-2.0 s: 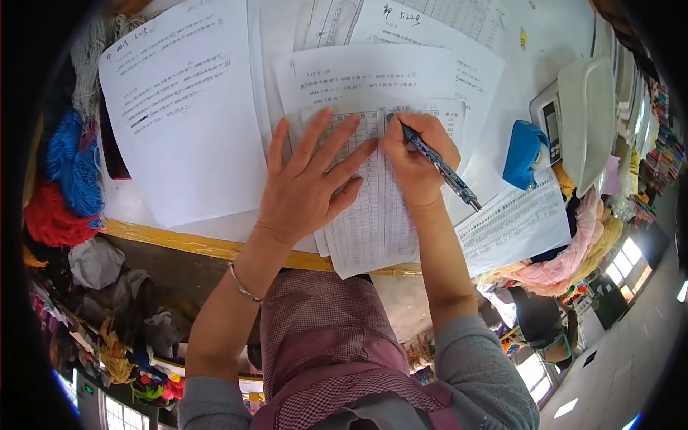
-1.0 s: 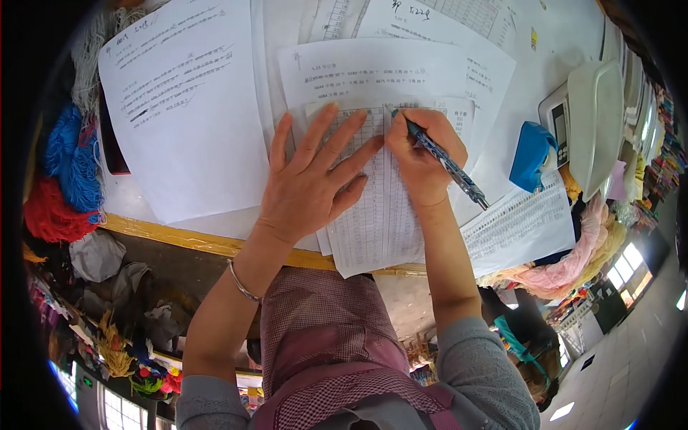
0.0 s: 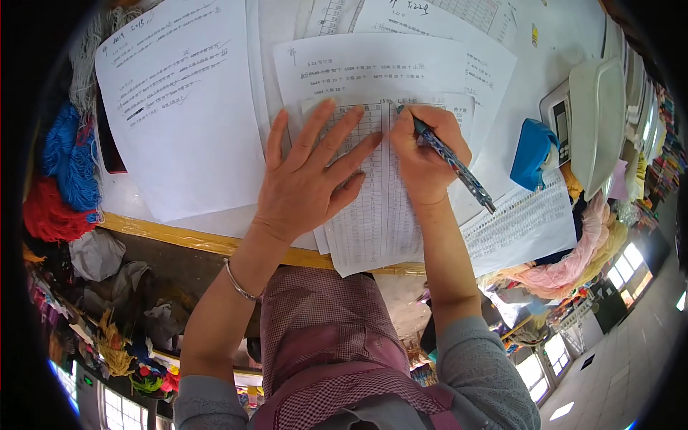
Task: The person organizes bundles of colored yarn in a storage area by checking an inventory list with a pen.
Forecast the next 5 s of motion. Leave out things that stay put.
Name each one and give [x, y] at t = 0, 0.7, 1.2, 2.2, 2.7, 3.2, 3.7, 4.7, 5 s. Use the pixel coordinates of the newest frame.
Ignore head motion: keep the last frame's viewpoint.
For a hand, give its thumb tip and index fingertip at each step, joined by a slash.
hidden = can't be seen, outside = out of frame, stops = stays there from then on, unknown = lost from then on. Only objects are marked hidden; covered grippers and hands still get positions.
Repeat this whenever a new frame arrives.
blue patterned pen: [451, 161] [446, 159] [446, 160] [446, 161] [422, 187] outside outside stops
stack of annotated order papers: [183, 105] [183, 105] [183, 105] [183, 105] [183, 105] [183, 105] [181, 115] [184, 136] [184, 136]

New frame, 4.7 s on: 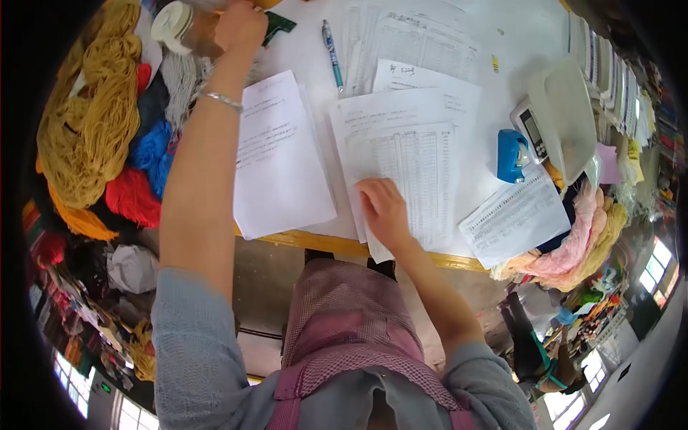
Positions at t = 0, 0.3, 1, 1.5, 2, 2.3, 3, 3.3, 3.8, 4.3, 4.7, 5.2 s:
small tan eraser: hidden hidden [437, 168] [436, 171] [433, 163] [434, 168] [438, 165] [445, 152] [432, 130] [436, 126] [435, 133] [436, 135]
left hand: [256, 8]/[248, 8] [324, 72]/[322, 64] [397, 185]/[402, 165] [397, 186]/[402, 162] [394, 186]/[399, 162] [394, 185]/[403, 162] [410, 183]/[418, 164] [437, 184]/[443, 165] [439, 188]/[440, 162] [437, 185]/[439, 163] [437, 185]/[437, 167] [436, 186]/[437, 169]
right hand: [366, 195]/[360, 187] [393, 180]/[391, 168] [437, 174]/[432, 161] [433, 175]/[431, 166] [427, 169]/[428, 160] [427, 174]/[431, 162] [437, 173]/[441, 165] [448, 161]/[453, 154] [429, 134]/[434, 133] [431, 133]/[436, 132] stops

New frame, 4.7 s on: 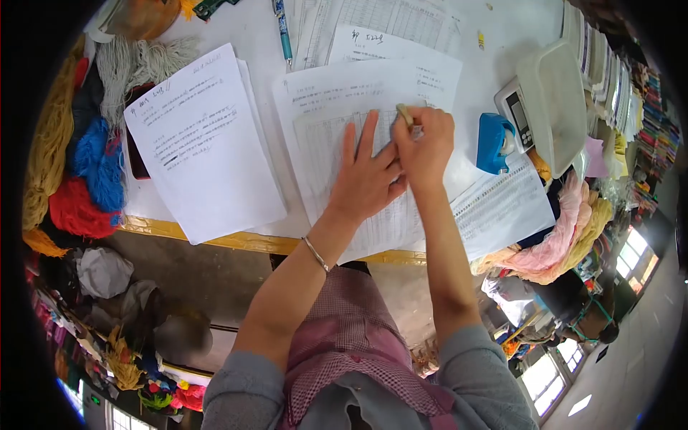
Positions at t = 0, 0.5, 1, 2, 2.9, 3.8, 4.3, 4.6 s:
small tan eraser: [405, 114] [407, 117] [314, 35] [251, 7] stops
brown wooden pencil: hidden hidden hidden hidden [377, 159] [376, 149] [375, 144] [372, 144]
left hand: [407, 176]/[407, 155] [405, 178]/[407, 157] [400, 179]/[410, 151] [228, 151]/[227, 131] [321, 167]/[322, 159] [320, 170]/[323, 141] [320, 170]/[323, 141] unknown
right hand: [407, 114]/[413, 114] [404, 119]/[409, 117] [299, 37]/[308, 28] outside [366, 155]/[359, 163] [346, 121]/[352, 120] stops

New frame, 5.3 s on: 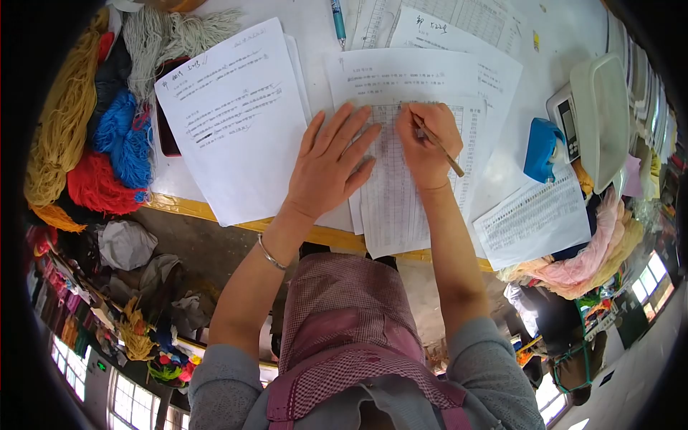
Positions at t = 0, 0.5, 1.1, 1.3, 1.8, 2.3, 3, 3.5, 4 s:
brown wooden pencil: [435, 141] [474, 150] [463, 173] [477, 170] [528, 244] [543, 235] [541, 112] [474, 168] [493, 205]
printed inventory table sheet: [402, 183] [402, 183] [402, 183] [412, 181] [475, 225] [491, 215] [487, 109] [459, 22] [459, 22]
pair of printed order sheets: [402, 73] [402, 73] [402, 73] [402, 73] [417, 145] [434, 141] [323, 221] [340, 200] [419, 170]
left hand: [370, 160]/[375, 127] [368, 161]/[367, 122] [362, 152]/[354, 110] [350, 135]/[323, 92] [382, 121]/[374, 114] [409, 114]/[398, 110] [246, 196]/[235, 222] [270, 177]/[262, 201] [214, 175]/[186, 170]
right hand: [407, 111]/[413, 114] [431, 129]/[436, 127] [447, 190]/[476, 170] [455, 187]/[486, 172] [512, 247]/[513, 255] [528, 237]/[528, 250] [520, 119]/[524, 137] [453, 176]/[449, 178] [463, 211]/[485, 231]

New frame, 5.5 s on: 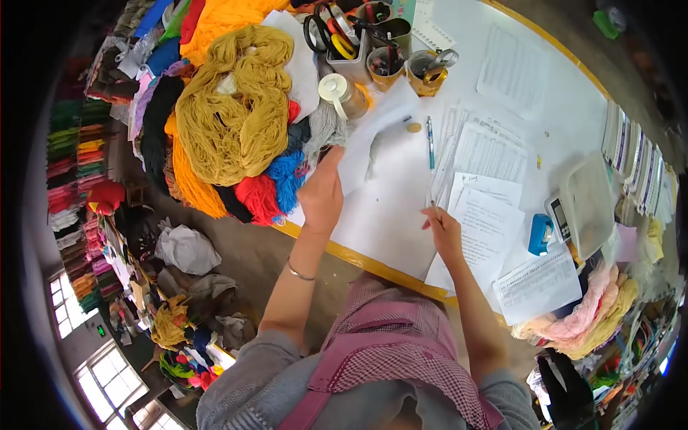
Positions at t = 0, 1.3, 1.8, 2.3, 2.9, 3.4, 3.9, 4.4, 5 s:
brown wooden pencil: [435, 210] [379, 145] [356, 142] [322, 138] [241, 48] [259, 77] [507, 236] [508, 242] [522, 228]
pair of printed order sheets: [479, 236] [479, 236] [479, 236] [479, 236] [479, 236] [479, 236] [482, 240] [484, 238] [515, 227]
stack of annotated order papers: [371, 134] [318, 144] [401, 107] [330, 82] [286, 68] [278, 67] [281, 79] stops
white booklet with colorful cover: [298, 62] [298, 62] [298, 62] [276, 59] [253, 71] hidden hidden hidden hidden
left hand: [333, 169]/[340, 152] [273, 167]/[277, 156] [332, 168]/[336, 137] [273, 81]/[269, 78] [258, 88]/[259, 80] [242, 102]/[242, 94] [363, 132]/[357, 116] [435, 152]/[438, 140] [468, 176]/[465, 171]
right hand: [430, 212]/[425, 215] [358, 158]/[372, 138] [365, 155]/[374, 147] [302, 120]/[313, 95] [251, 67]/[261, 49] [269, 93]/[274, 79] [495, 240]/[512, 235] [497, 247]/[507, 249] [520, 233]/[519, 236]

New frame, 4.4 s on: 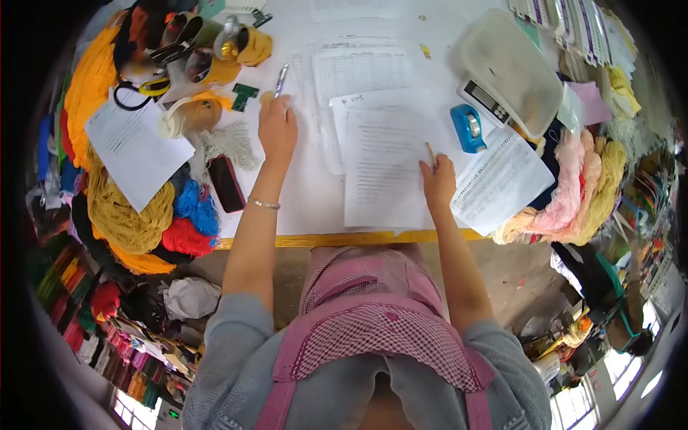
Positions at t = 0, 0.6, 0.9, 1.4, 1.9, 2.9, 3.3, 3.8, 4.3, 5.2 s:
brown wooden pencil: [431, 154] [437, 132] [432, 130] [427, 121] [430, 112] [442, 92] [428, 90] [415, 108] [430, 119] [430, 106]
printed inventory table sheet: [361, 77] [361, 77] [361, 77] [361, 64] [361, 55] hidden hidden hidden hidden hidden
pair of printed order sheets: [385, 168] [398, 145] [383, 137] [371, 137] [365, 120] [341, 115] [350, 140] [344, 116] [384, 103] [376, 107]
stack of printed table forms: [308, 91] [308, 91] [308, 91] [332, 47] [340, 39] [356, 106] [357, 112] hidden hidden hidden
pale printed table sheet: [349, 9] [349, 9] [349, 9] [349, 9] [349, 9] [349, 9] [349, 9] [349, 9] [349, 9] [319, 7]
left hand: [289, 110]/[285, 97] [339, 111]/[335, 108] [332, 122]/[331, 117] [321, 111]/[302, 104] [338, 114]/[324, 99] [308, 120]/[315, 99] [315, 128]/[322, 110] [313, 131]/[313, 125] [315, 29]/[306, 29] [286, 66]/[288, 62]
right hand: [420, 164]/[434, 161] [436, 140]/[438, 143] [425, 139]/[433, 137] [414, 131]/[425, 130] [411, 122]/[421, 118] [407, 103]/[400, 87] [403, 101]/[393, 91] [398, 117]/[404, 118] [421, 123]/[429, 132] [419, 112]/[429, 119]

